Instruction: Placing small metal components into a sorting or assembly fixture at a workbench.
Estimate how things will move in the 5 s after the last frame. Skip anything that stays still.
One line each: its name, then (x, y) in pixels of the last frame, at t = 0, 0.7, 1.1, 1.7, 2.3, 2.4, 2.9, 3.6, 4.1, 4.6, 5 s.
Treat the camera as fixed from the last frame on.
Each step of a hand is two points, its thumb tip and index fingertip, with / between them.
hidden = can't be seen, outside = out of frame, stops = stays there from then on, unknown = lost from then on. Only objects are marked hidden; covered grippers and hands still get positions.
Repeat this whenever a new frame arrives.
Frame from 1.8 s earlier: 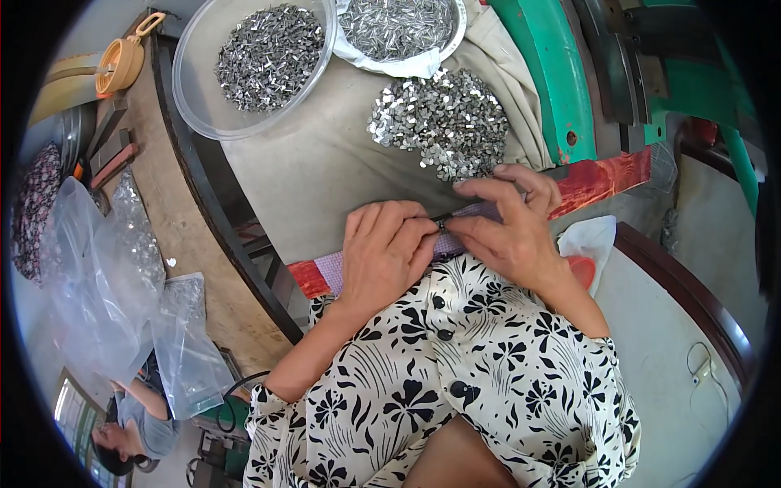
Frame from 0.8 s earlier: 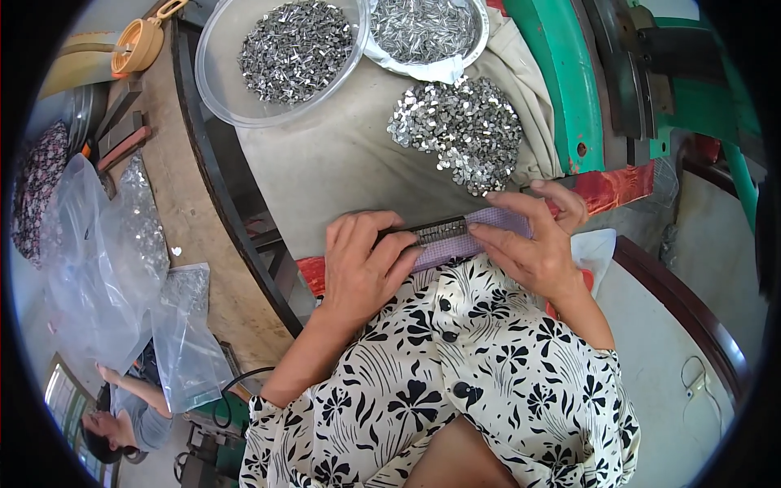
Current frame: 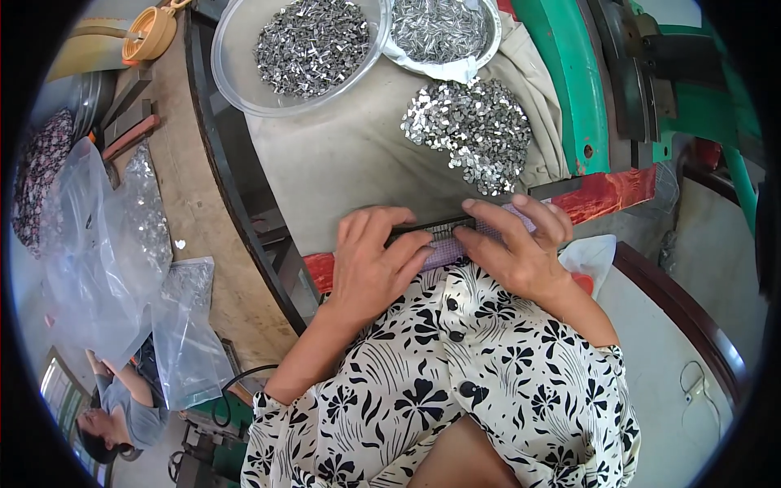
long dark slotted metal fixture: (434, 231) (417, 236) (412, 237) (429, 235) (429, 235) (429, 236) (424, 237) (412, 237) (413, 238) (436, 233) (436, 232)
left hand: (421, 254)/(419, 237) (386, 255)/(383, 244) (392, 254)/(384, 242) (384, 254)/(382, 244) (391, 258)/(387, 244) (391, 256)/(387, 243) (399, 260)/(387, 243) (390, 255)/(386, 245) (396, 258)/(388, 243) (398, 254)/(402, 244) (398, 252)/(399, 245)
right hand: (472, 240)/(466, 235) (454, 249)/(446, 243) (448, 245)/(446, 238) (494, 232)/(496, 224) (477, 241)/(476, 235) (478, 238)/(481, 237) (468, 240)/(469, 234) (435, 251)/(433, 245) (446, 247)/(442, 240) (494, 234)/(496, 224) (489, 237)/(490, 227)

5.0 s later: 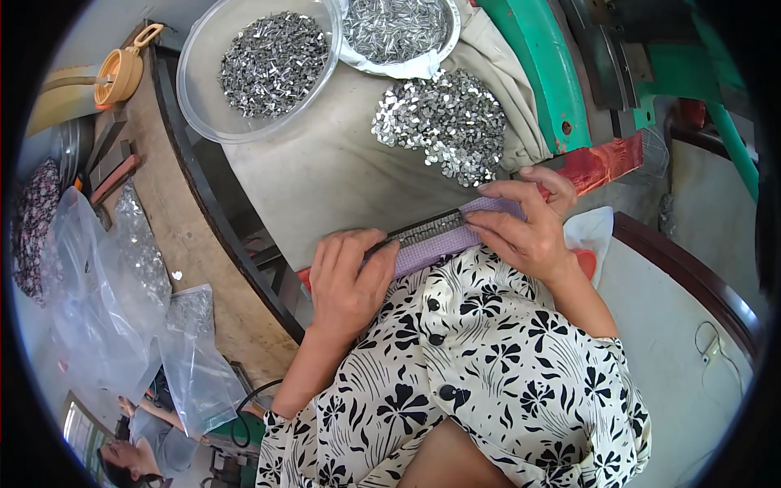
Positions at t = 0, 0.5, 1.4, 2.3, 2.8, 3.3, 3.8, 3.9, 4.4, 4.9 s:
small bunch of thin metal pins: hidden hidden hidden (384, 40) (377, 46) (419, 18) (428, 15) (429, 17) (433, 3) outside
left hand: (387, 256)/(386, 249) (396, 250)/(395, 240) (384, 252)/(382, 229) (386, 249)/(381, 226) (402, 196)/(403, 176) (417, 37)/(402, 10) (409, 24)/(403, 20) (407, 23)/(399, 23) (410, 10)/(411, 1) (401, 17)/(397, 1)
right hand: (477, 228)/(475, 218) (468, 234)/(457, 228) (469, 229)/(469, 208) (393, 46)/(385, 37) (387, 56)/(385, 47) (414, 13)/(408, 18) (423, 11)/(408, 19) (424, 11)/(407, 20) outside/(421, 7) outside/(422, 5)

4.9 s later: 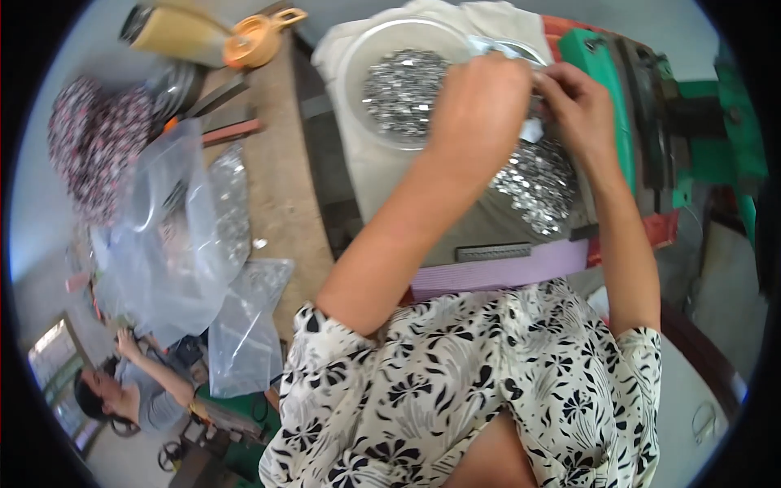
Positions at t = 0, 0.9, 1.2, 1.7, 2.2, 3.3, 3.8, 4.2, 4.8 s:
long dark slotted metal fixture: (493, 253) (485, 252) (479, 255) (468, 255) (465, 256) (469, 256) (475, 254) (478, 254) (482, 254)
small bunch of thin metal pins: (535, 73) (478, 227) (473, 235) (455, 246) (453, 247) (458, 248) (471, 247) (477, 246) (488, 246)
left hand: (520, 91)/(518, 76) (454, 268)/(457, 247) (448, 269)/(443, 247) stops
right hand: (532, 77)/(529, 79) (487, 231)/(487, 224) (476, 237)/(480, 230) (462, 250)/(466, 242) (461, 254)/(465, 243) (471, 254)/(474, 243) (479, 253)/(485, 239) (484, 253)/(489, 240) (494, 254)/(500, 241)

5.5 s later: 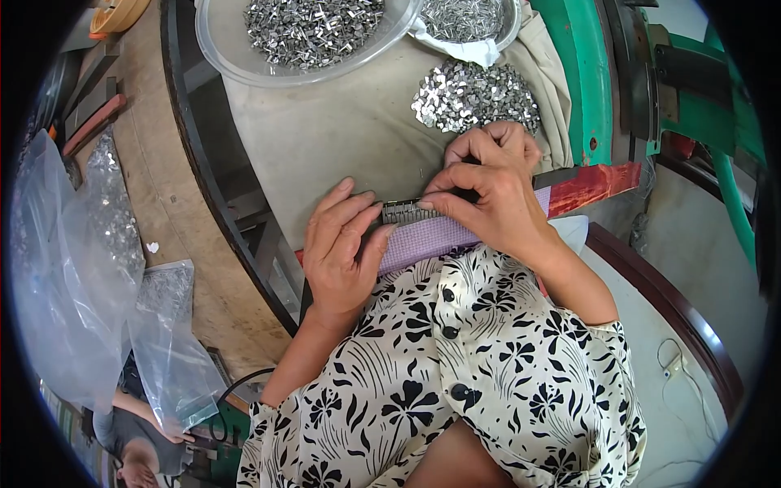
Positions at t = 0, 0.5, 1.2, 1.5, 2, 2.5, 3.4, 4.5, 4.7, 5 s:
small bunch of thin metal pins: (420, 200) (428, 199) (432, 198) (439, 197) (444, 197) (451, 196) (463, 193) (465, 164) hidden hidden
right hand: (433, 207)/(436, 190) (437, 209)/(441, 190) (442, 206)/(446, 193) (451, 207)/(453, 190) (458, 205)/(461, 188) (462, 202)/(467, 186) (471, 204)/(474, 187) (477, 167)/(481, 161) (494, 193)/(500, 183) (486, 199)/(491, 188)

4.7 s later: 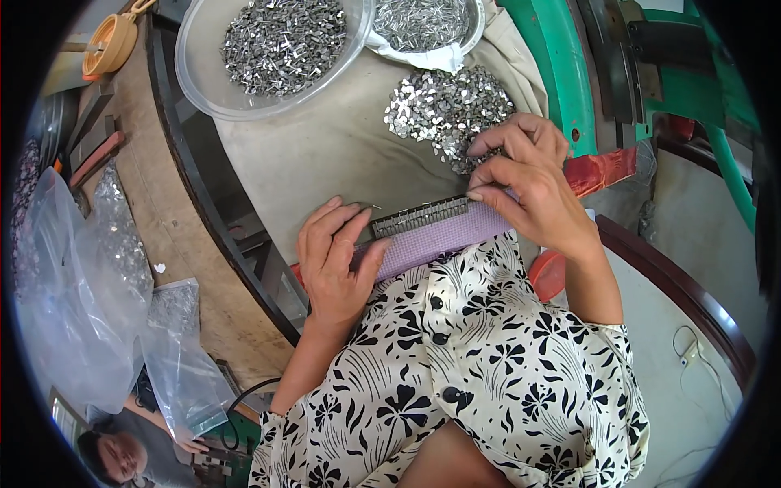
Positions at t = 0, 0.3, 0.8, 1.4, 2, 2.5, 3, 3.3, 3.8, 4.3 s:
long dark slotted metal fixture: (417, 217) (418, 217) (417, 218) (394, 223) (410, 220) (407, 221) (415, 219) (407, 220) (394, 224) (422, 215)
right hand: (479, 195)/(483, 185) (472, 202)/(475, 191) (456, 224)/(455, 213) (422, 232)/(418, 222) (431, 215)/(431, 202) (416, 216)/(418, 203) (428, 209)/(426, 197) (428, 218)/(426, 208) (418, 226)/(418, 215) (427, 119)/(425, 105)

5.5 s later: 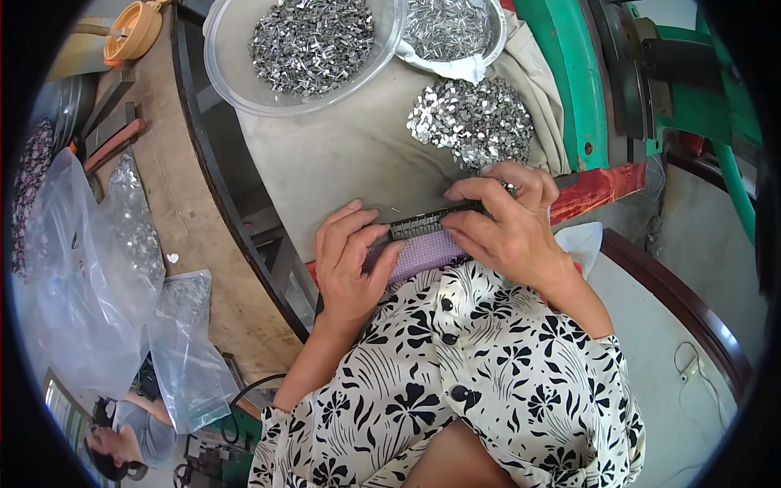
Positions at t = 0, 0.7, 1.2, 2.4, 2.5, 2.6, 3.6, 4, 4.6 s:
short flat dark metal bar: (553, 185) (553, 185) (553, 185) (551, 187) (551, 186) (552, 191) (547, 193) (546, 202) (525, 216)
right hand: (458, 234)/(455, 226) (466, 210)/(465, 197) (492, 244)/(488, 230) (560, 197)/(574, 176) (561, 197)/(575, 177) (558, 201)/(568, 180) (549, 207)/(557, 188) (549, 216)/(560, 197) (487, 213)/(493, 199)

